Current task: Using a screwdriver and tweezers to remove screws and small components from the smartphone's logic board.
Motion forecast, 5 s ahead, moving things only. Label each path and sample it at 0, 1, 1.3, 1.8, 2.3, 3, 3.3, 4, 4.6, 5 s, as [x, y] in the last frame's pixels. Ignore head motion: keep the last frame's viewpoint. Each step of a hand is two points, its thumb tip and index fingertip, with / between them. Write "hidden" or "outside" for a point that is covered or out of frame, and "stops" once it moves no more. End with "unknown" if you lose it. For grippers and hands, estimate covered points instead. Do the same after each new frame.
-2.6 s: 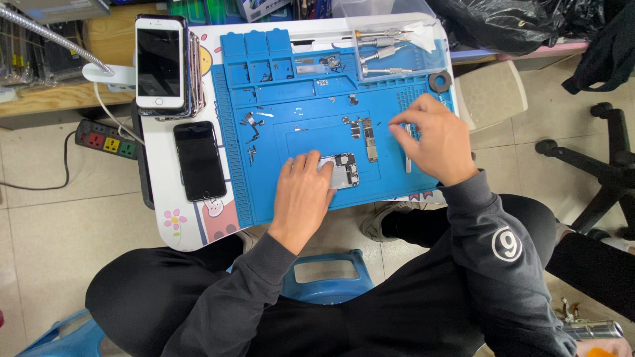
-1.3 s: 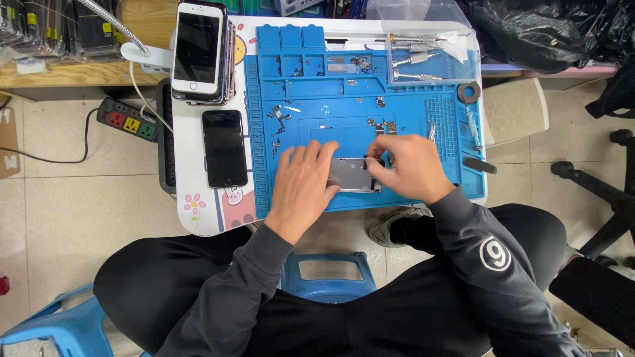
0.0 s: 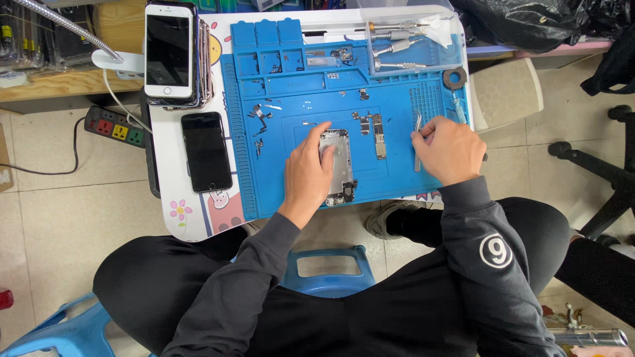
metal tweezers: [418, 143] [440, 105] [445, 109] [433, 117] [422, 119] [416, 120] [422, 117] stops
left hand: [330, 149]/[329, 124] [335, 174]/[325, 147] [338, 194]/[336, 158] [338, 205]/[342, 170] [338, 201]/[343, 168] [338, 201]/[343, 168] [339, 201]/[343, 168] [340, 200]/[343, 168] [339, 201]/[342, 168] [327, 200]/[338, 167]
right hand: [419, 137]/[427, 140] [461, 106]/[451, 94] [440, 98]/[441, 93] [420, 114]/[423, 119] [407, 114]/[407, 120] [404, 115]/[405, 122] [412, 113]/[413, 120] stops

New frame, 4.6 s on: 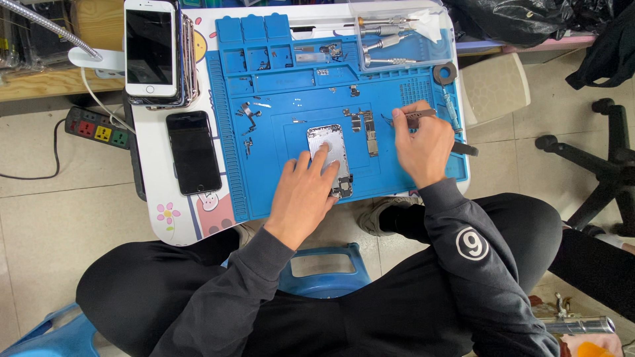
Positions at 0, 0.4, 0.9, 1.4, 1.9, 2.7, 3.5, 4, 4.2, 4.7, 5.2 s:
silver phone rear housing: [328, 162] [330, 163] [322, 165] [315, 168] [321, 166] stops
metal tweezers: [411, 115] [414, 115] [410, 123] [399, 129] [362, 145] [346, 145] [344, 146] [345, 146] [345, 146] [381, 123] [419, 120]
left hand: [331, 200]/[334, 166] [320, 199]/[330, 165] [319, 182]/[314, 168] [322, 194]/[307, 184] [329, 183]/[318, 176] [338, 193]/[319, 156] [335, 189]/[319, 154] [333, 190]/[319, 155] [334, 189]/[319, 154] [333, 190]/[320, 156] [321, 184]/[314, 147]
right hand: [400, 111]/[401, 119] [401, 108]/[402, 117] [390, 115]/[388, 123] [375, 122]/[374, 128] [345, 145]/[344, 149] [336, 144]/[336, 146] [335, 146]/[337, 148] [335, 145]/[337, 148] [336, 145]/[337, 147] [360, 120]/[361, 120] [413, 119]/[407, 109]

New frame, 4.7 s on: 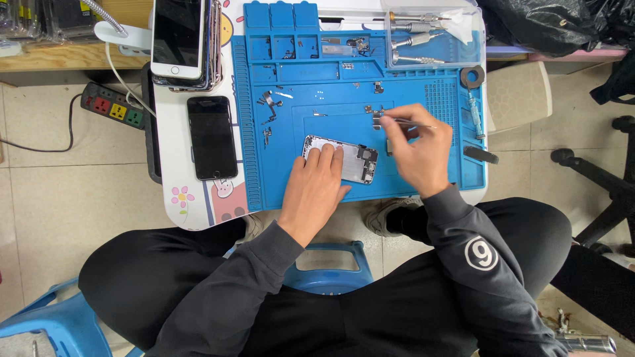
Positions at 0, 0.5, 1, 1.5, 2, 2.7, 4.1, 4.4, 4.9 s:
metal tweezers: [406, 122] [445, 123] [437, 124] [455, 116] [454, 115] [436, 120] [441, 124] [404, 146] [411, 147]
left hand: [348, 186]/[338, 151] [336, 179]/[332, 141] [342, 183]/[330, 150] [343, 182]/[331, 149] [342, 174]/[331, 143] [339, 146]/[330, 154] [355, 146]/[353, 139] [355, 138]/[361, 138] [348, 137]/[353, 135]
right hand: [384, 117]/[385, 118] [437, 120]/[432, 109] [432, 137]/[425, 125] [440, 113]/[437, 111] [433, 109]/[428, 116] [417, 116]/[417, 119] [413, 116]/[410, 121] [379, 138]/[375, 137] [384, 134]/[382, 133]

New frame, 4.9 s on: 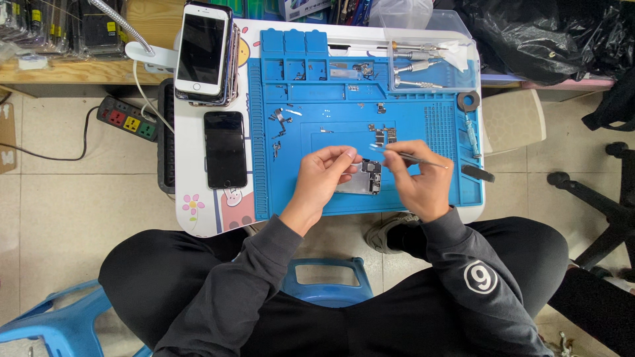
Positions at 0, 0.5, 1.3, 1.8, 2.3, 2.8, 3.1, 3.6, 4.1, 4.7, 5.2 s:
metal tweezers: [413, 159] [430, 133] [423, 132] [418, 122] stops
light blue precision screwdriver: [472, 136] [472, 136] [472, 136] [472, 136] [476, 130] [490, 134] [497, 126] [452, 152] [442, 167] [433, 168] [431, 166]
left hand: [353, 152]/[357, 150] [366, 153]/[364, 147] [360, 153]/[359, 151] [367, 172]/[367, 168] [367, 169]/[364, 170] [363, 163]/[360, 165] [364, 160]/[362, 161] [369, 167]/[367, 164] stops
right hand: [387, 149]/[385, 149] [431, 132]/[425, 119] [417, 130]/[421, 113] [415, 134]/[419, 114] [472, 134]/[480, 127] [486, 134]/[491, 131] [481, 120]/[489, 117] [422, 151]/[431, 148] [401, 163]/[401, 165] [397, 165]/[397, 166] [396, 162]/[396, 166]

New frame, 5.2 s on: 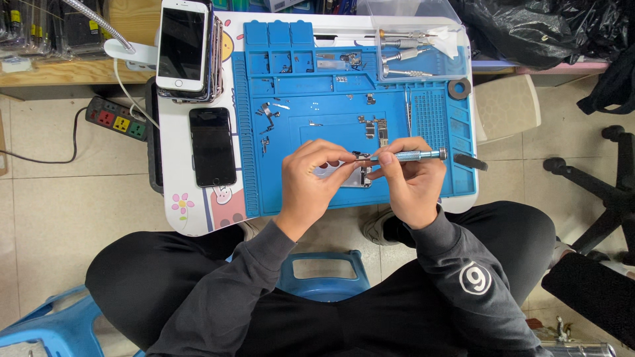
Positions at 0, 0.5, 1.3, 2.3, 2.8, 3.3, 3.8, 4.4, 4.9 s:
light blue precision screwdriver: [409, 156] [407, 150] [358, 144] [354, 144] [353, 145] [348, 144] [349, 140] [340, 145] [338, 144]
left hand: [356, 161]/[357, 159] [350, 169]/[346, 155] [345, 198]/[334, 162] [352, 202]/[335, 161] [351, 202]/[335, 161] [356, 201]/[337, 159] [358, 200]/[336, 159] stops
right hand: [384, 153]/[385, 157] [384, 146]/[383, 149] [343, 143]/[348, 145] [341, 145]/[346, 145] [341, 146]/[344, 147] [335, 143]/[340, 143] [335, 143]/[346, 124] [336, 138]/[337, 136] [334, 140]/[334, 136]

